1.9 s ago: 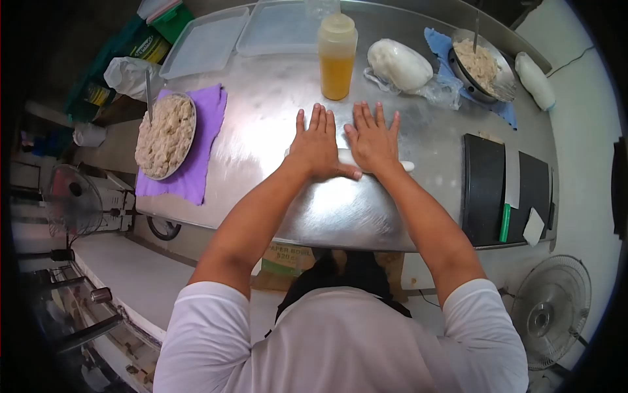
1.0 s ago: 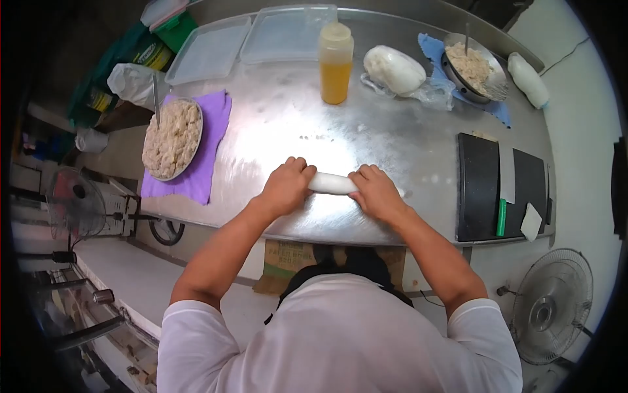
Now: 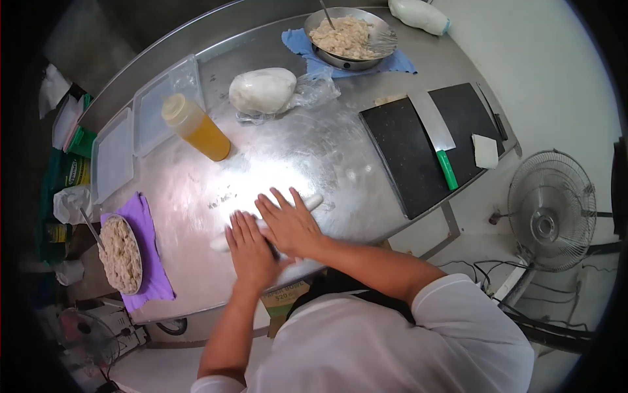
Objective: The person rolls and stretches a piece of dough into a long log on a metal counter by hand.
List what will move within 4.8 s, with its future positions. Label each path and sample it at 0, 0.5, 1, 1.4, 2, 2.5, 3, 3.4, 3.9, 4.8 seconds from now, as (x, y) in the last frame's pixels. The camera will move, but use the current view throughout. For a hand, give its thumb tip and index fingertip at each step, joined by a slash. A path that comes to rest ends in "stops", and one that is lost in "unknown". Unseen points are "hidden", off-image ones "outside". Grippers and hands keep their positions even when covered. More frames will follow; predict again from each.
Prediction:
white dough log: (267, 226) (263, 229) (265, 238) (262, 245) (248, 229) (259, 228) (271, 220) (271, 234) (266, 234) (247, 211)
left hand: (288, 253)/(246, 214) (290, 254)/(245, 210) (289, 264)/(242, 223) (294, 280)/(243, 235) (275, 254)/(227, 210) (255, 247)/(243, 225) (284, 243)/(240, 204) (297, 272)/(245, 232) (290, 281)/(235, 239) (248, 236)/(205, 204)
right hand: (261, 228)/(259, 198) (260, 225)/(259, 196) (253, 234)/(247, 207) (255, 244)/(250, 216) (246, 227)/(240, 199) (276, 229)/(265, 215) (254, 208)/(252, 186) (260, 243)/(253, 212) (258, 239)/(251, 210) (237, 200)/(235, 170)

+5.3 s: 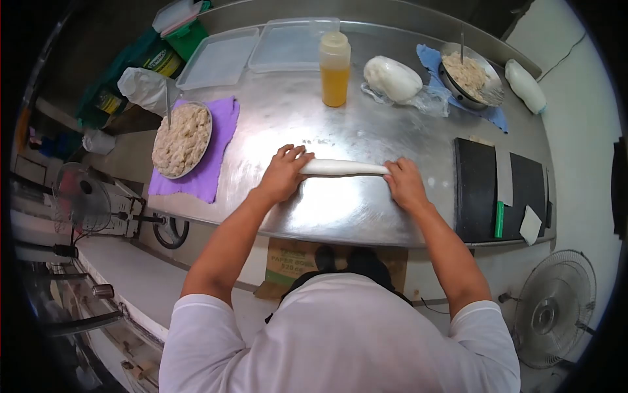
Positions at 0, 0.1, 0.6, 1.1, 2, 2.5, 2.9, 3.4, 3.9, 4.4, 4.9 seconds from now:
white dough log: (341, 168) (338, 169) (356, 171) (353, 160) (342, 177) (345, 181) (383, 173) (389, 154) (389, 153) (381, 168) (382, 166)
left hand: (300, 178)/(307, 155) (294, 183)/(298, 153) (357, 189)/(333, 136) (356, 188)/(329, 133) (341, 221)/(317, 163) (325, 214)/(315, 169) (348, 180)/(354, 159) (391, 172)/(375, 120) (393, 172)/(367, 117) (380, 172)/(347, 123) (390, 184)/(376, 129)
right hand: (385, 177)/(385, 164) (397, 183)/(396, 169) (335, 141)/(345, 124) (334, 143)/(344, 123) (329, 174)/(338, 149) (336, 189)/(341, 161) (412, 178)/(405, 165) (385, 144)/(393, 125) (385, 136)/(392, 117) (393, 159)/(402, 140) (383, 147)/(390, 132)

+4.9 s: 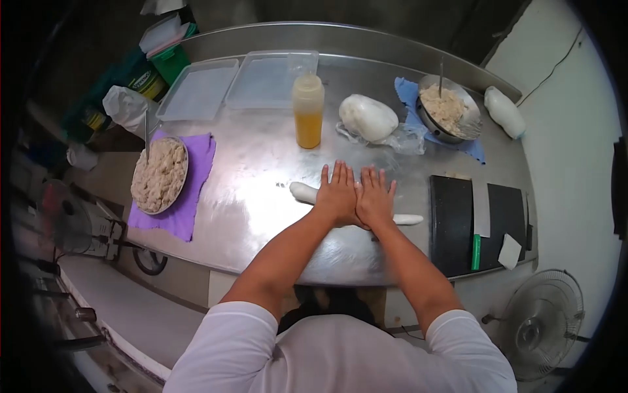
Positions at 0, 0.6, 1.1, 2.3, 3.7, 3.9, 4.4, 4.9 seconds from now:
white dough log: (355, 208) (344, 224) (339, 225) (336, 220) (347, 227) (341, 228) stops
left hand: (363, 226)/(349, 172) (338, 260)/(313, 201) (325, 263)/(299, 206) (332, 241)/(311, 189) (363, 253)/(348, 195) (386, 256)/(375, 204) (362, 260)/(350, 204) (343, 257)/(326, 204)
right hand: (356, 190)/(364, 173) (352, 214)/(358, 192) (345, 215)/(353, 193) (322, 211)/(334, 185) (385, 215)/(391, 195) (381, 212)/(386, 193) unknown

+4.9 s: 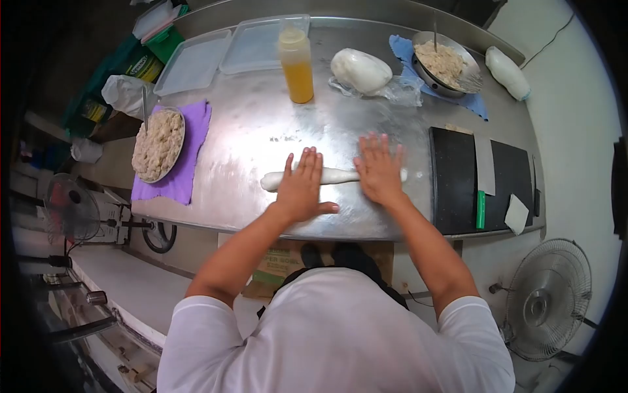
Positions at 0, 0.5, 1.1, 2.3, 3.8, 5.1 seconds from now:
white dough log: (334, 177) (329, 177) (322, 182) (327, 169) (329, 170) (323, 170)
left hand: (339, 209)/(319, 155) (341, 209)/(324, 157) (321, 224)/(299, 162) (309, 186)/(289, 132) (318, 195)/(311, 150) (357, 185)/(359, 169)
right hand: (356, 163)/(363, 142) (342, 166)/(349, 143) (311, 168)/(316, 146) (303, 150)/(309, 131) (361, 175)/(371, 151) (380, 164)/(381, 148)

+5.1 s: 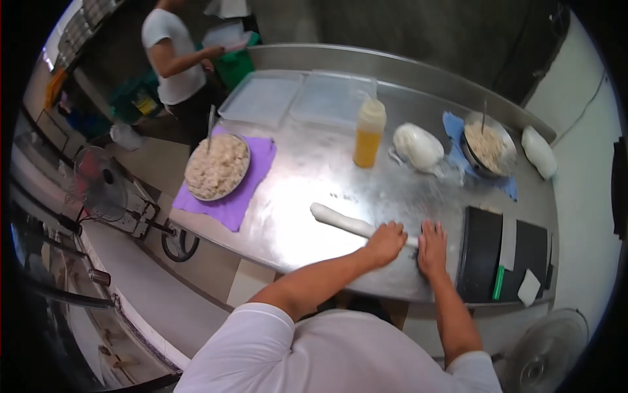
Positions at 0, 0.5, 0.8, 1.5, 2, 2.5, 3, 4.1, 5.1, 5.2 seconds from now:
left hand: (399, 250)/(403, 236) (402, 252)/(404, 244) (401, 249)/(403, 241) (406, 251)/(411, 237) (408, 239)/(412, 228) (351, 235)/(359, 219) (364, 236)/(355, 190) (350, 242)/(341, 209) (325, 240)/(328, 227) (325, 236)/(328, 222)
right hand: (421, 235)/(425, 220) (411, 237)/(422, 221) (411, 239)/(423, 222) (423, 231)/(431, 213) (418, 216)/(427, 200) (414, 219)/(421, 205) (357, 211)/(369, 189) (359, 226)/(363, 206) (407, 249)/(410, 242) (408, 247)/(411, 237)

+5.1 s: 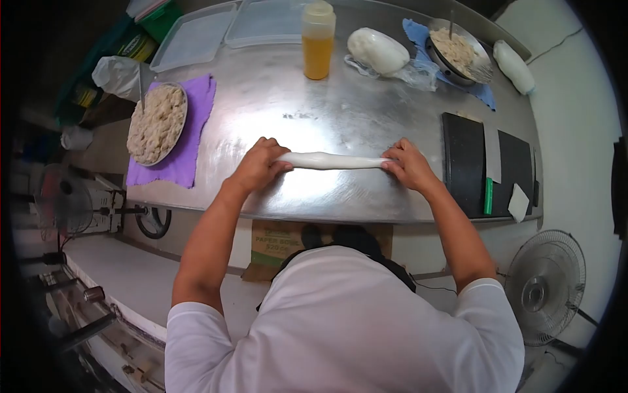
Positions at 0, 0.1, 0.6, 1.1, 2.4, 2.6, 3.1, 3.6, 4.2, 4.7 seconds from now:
white dough log: (334, 161) (333, 160) (339, 149) (344, 150) (344, 148) (345, 149) (348, 151) stops
left hand: (288, 169)/(289, 153) (287, 164)/(287, 147) (322, 151)/(326, 136) (346, 172)/(342, 131) (343, 157)/(344, 142) (348, 156)/(349, 144) (388, 168)/(395, 150) (392, 167)/(397, 154) (396, 204)/(399, 155) (398, 196)/(397, 143)
right hand: (385, 164)/(386, 156) (385, 161)/(387, 150) (380, 160)/(376, 148) (350, 158)/(360, 130) (391, 163)/(393, 145) (396, 160)/(399, 146) (406, 165)/(409, 148) (407, 168)/(407, 155) (400, 177)/(403, 154) (394, 172)/(404, 145)

